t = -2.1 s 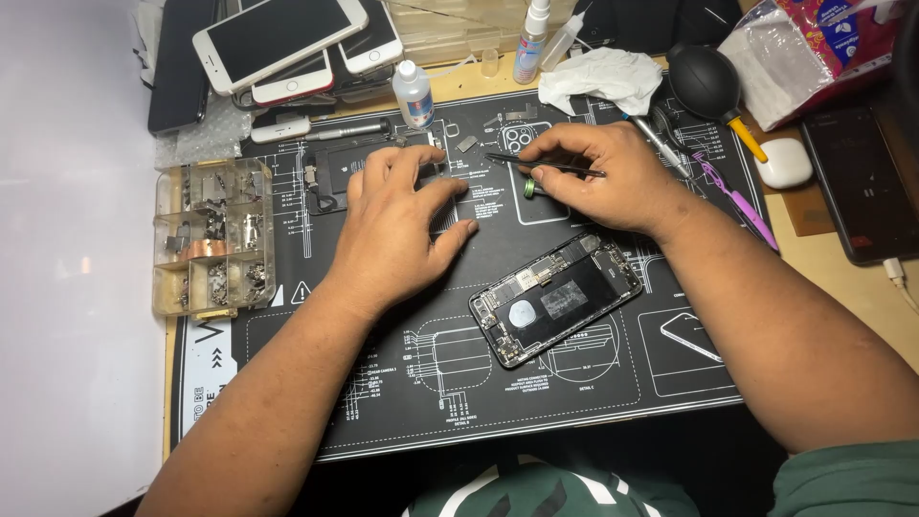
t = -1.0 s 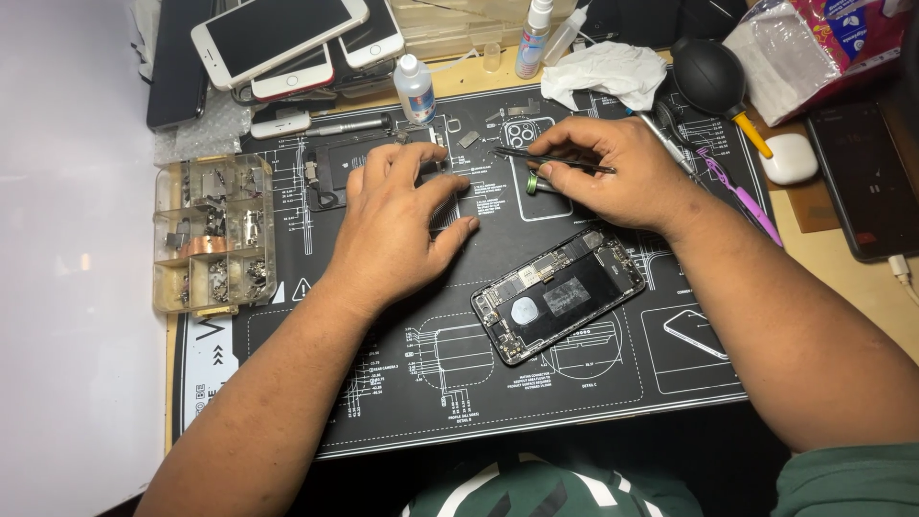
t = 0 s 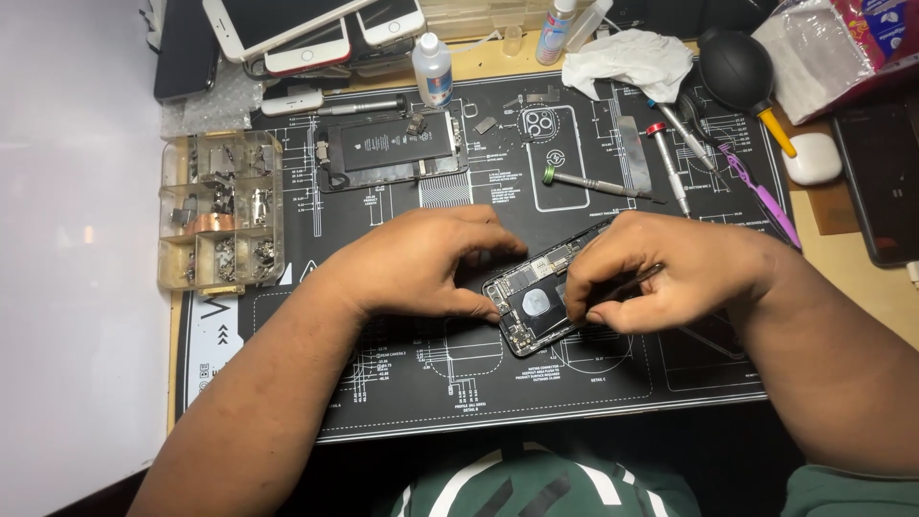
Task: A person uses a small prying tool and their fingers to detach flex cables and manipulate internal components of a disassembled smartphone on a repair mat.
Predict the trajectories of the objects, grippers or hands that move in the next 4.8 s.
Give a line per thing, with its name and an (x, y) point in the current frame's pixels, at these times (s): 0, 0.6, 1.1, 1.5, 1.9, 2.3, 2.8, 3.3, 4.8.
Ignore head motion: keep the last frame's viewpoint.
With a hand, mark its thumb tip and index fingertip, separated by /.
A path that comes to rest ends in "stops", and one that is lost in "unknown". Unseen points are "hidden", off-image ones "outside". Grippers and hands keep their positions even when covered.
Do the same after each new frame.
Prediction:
opened smartphone chassis: (566, 287) (568, 287) (571, 286) (571, 287) (571, 287) (572, 278) (580, 272) (581, 274) (574, 277)
black metal tweezers: (610, 296) (608, 301) (698, 99) (690, 92) (673, 94) (641, 120) (586, 246) (574, 261) (554, 263)
left hand: (494, 317)/(522, 250) (496, 316)/(524, 247) (496, 326)/(530, 251) (498, 346)/(532, 249) (500, 334)/(532, 249) (500, 309)/(525, 244) (503, 281)/(538, 248) (503, 287)/(513, 272) (503, 279)/(524, 223)
right hand: (594, 315)/(576, 326) (593, 320)/(573, 329) (684, 111)/(674, 93) (678, 122)/(669, 100) (686, 114)/(663, 97) (663, 146)/(653, 126) (617, 245)/(603, 240) (595, 269)/(595, 265) (590, 269)/(564, 270)

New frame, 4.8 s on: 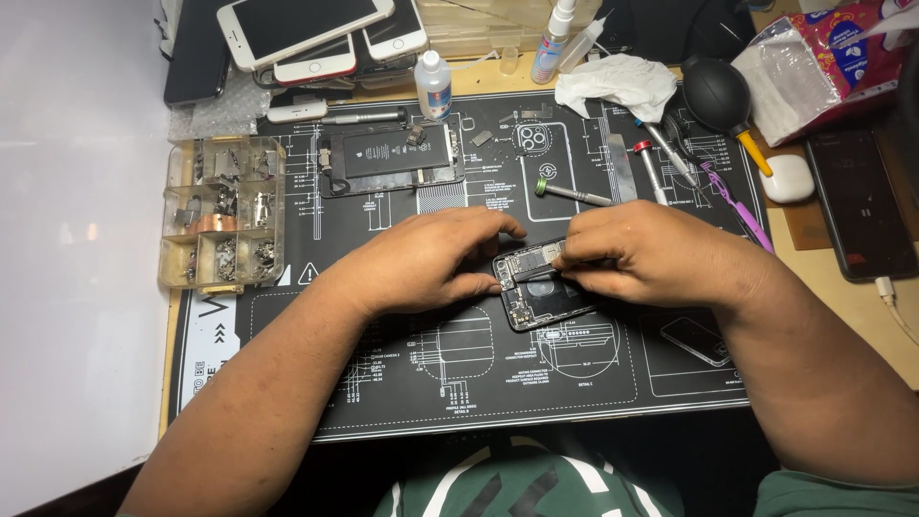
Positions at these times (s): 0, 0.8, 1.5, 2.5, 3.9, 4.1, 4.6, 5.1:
opened smartphone chassis: (566, 283) (563, 283) (571, 281) (577, 276) (568, 301) stops
black metal tweezers: (547, 270) (546, 271) (591, 240) (646, 159) (610, 333) (610, 332) (612, 331) (597, 343)
left hand: (498, 283)/(519, 231) (501, 287)/(506, 249) (500, 290)/(514, 249) (503, 288)/(514, 249) (543, 381)/(530, 291) (549, 374)/(527, 296) (549, 364)/(519, 301) (548, 366)/(524, 298)
right hand: (581, 276)/(557, 276) (574, 273)/(553, 275) (595, 248)/(586, 238) (651, 177)/(647, 153) (593, 328)/(592, 302) (603, 331)/(593, 307) (605, 332)/(598, 305) (587, 336)/(580, 316)

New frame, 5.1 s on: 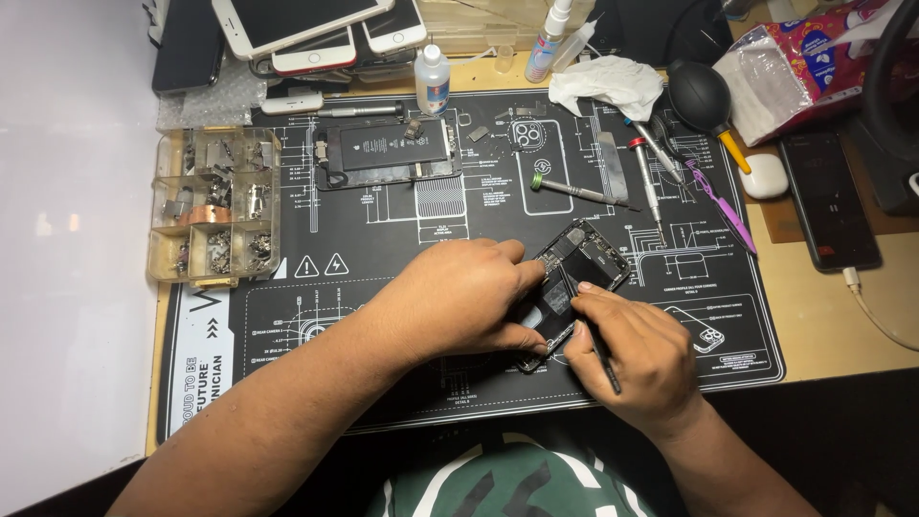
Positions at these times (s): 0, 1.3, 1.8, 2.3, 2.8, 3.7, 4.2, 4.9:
black metal tweezers: (590, 330) (585, 332) (593, 330) (589, 329) (582, 320) (576, 306) (574, 306) (592, 337)

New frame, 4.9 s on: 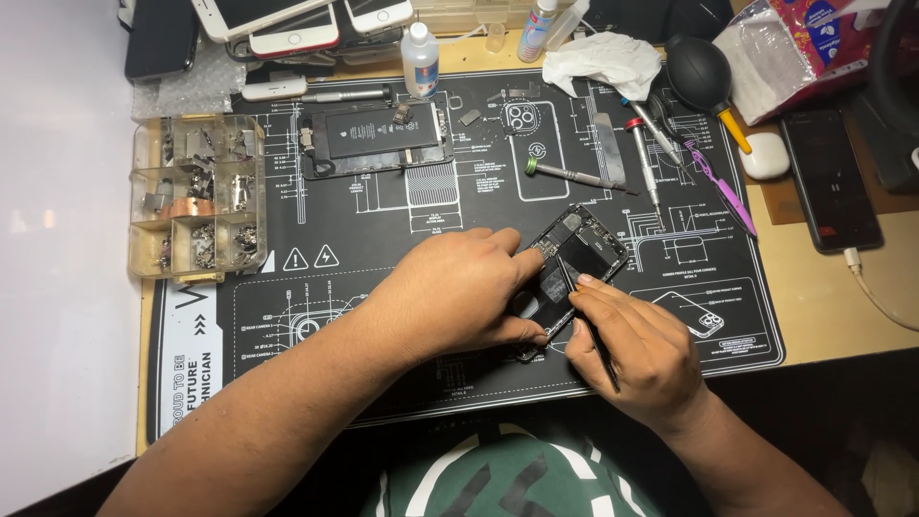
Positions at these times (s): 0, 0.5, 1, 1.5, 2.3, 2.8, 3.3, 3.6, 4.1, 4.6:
opened smartphone chassis: (560, 280) (561, 280) (557, 278) (536, 267) (514, 256) (538, 283) stops
black metal tweezers: (590, 325) (587, 321) (595, 310) (616, 326) (615, 98) (627, 166) (585, 262) (589, 260) (577, 268) (565, 283)
left hand: (538, 344)/(514, 280) (533, 339)/(518, 267) (556, 383)/(526, 264) (501, 333)/(522, 245) (445, 294)/(491, 181) (456, 283)/(498, 188) (451, 276)/(493, 214) (452, 279)/(499, 199) (449, 287)/(496, 188) (455, 284)/(498, 192)
right hand: (581, 319)/(573, 298) (574, 314)/(566, 297) (589, 311)/(581, 299) (614, 322)/(604, 301) (624, 134)/(609, 113) (602, 181)/(607, 174) (594, 268)/(592, 257) (578, 268)/(595, 253) (581, 281)/(596, 256) (580, 286)/(587, 257)

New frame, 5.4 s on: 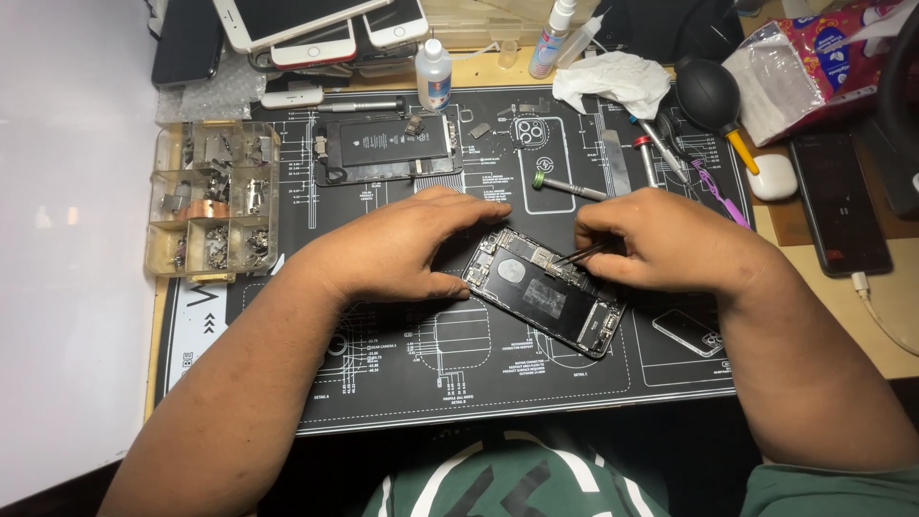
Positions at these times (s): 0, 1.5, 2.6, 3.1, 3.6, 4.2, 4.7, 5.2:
black metal tweezers: (583, 254) (580, 254) (578, 273) (582, 268) (564, 281) (572, 273) (659, 190) (626, 175)
right hand: (594, 264)/(593, 253) (588, 268)/(575, 251) (581, 276)/(573, 255) (589, 276)/(579, 257) (579, 287)/(582, 260) (586, 282)/(561, 246) (659, 169)/(619, 153) (580, 204)/(574, 206)

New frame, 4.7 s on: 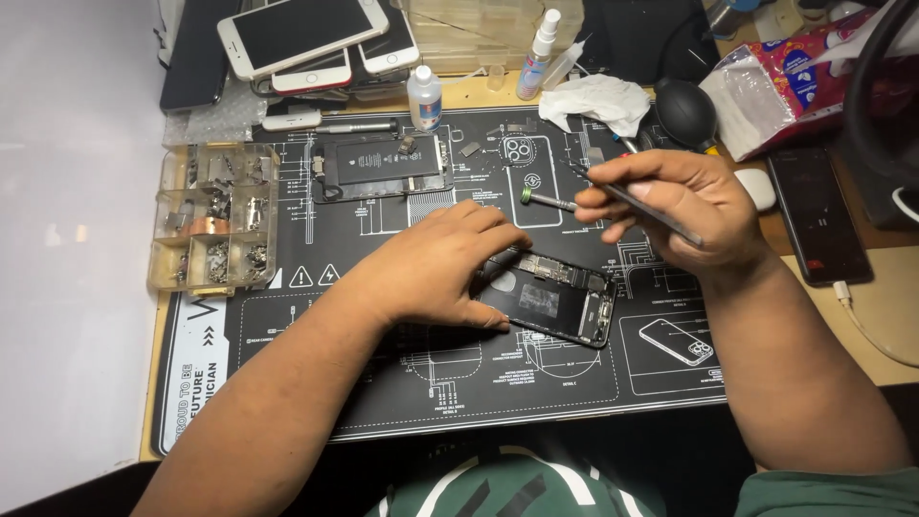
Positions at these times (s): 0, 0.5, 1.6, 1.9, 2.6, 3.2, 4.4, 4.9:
black metal tweezers: (636, 205) (606, 192) (589, 228) (587, 226) (593, 229) (588, 224) stops
left hand: (507, 331)/(524, 250) (496, 321)/(515, 272) (494, 320)/(514, 276) (495, 320)/(514, 276) (497, 320)/(528, 269) (498, 320)/(526, 270) (495, 320)/(511, 280) (494, 318)/(510, 279)
right hand: (635, 186)/(598, 171) (563, 219)/(559, 222) (557, 241)/(554, 244) (557, 238)/(558, 246) (568, 250)/(550, 246) (562, 246)/(554, 250) (556, 238)/(556, 247) (558, 237)/(548, 247)

